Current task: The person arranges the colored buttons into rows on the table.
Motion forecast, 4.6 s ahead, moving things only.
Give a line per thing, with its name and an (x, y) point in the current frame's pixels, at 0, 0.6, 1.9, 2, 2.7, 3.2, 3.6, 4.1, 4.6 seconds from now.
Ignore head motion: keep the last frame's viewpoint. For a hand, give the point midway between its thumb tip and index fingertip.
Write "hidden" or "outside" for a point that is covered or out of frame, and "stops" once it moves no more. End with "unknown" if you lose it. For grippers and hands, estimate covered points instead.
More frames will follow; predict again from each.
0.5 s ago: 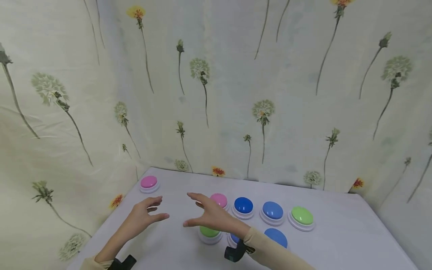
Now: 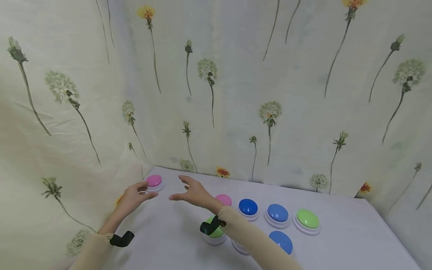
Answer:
pink button with white base: (155, 182) (155, 182) (154, 181) (154, 181) (155, 185) (152, 189) (154, 196) (155, 198) (157, 194)
left hand: (164, 186) (158, 187) (163, 183) (162, 183) (164, 184) (161, 189) (162, 195) stops
right hand: (184, 184) (175, 181) (173, 193) (173, 193) (174, 195) (174, 194) (171, 195) (168, 197) (170, 194)

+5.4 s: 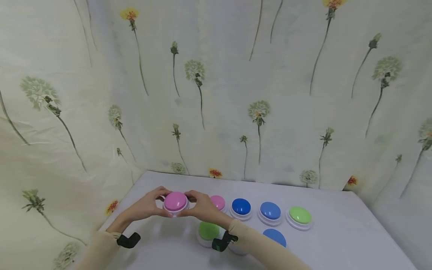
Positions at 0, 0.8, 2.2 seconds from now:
pink button with white base: (175, 202) (249, 221) (312, 250)
left hand: (185, 202) (256, 220) (315, 249)
right hand: (189, 202) (262, 219) (323, 252)

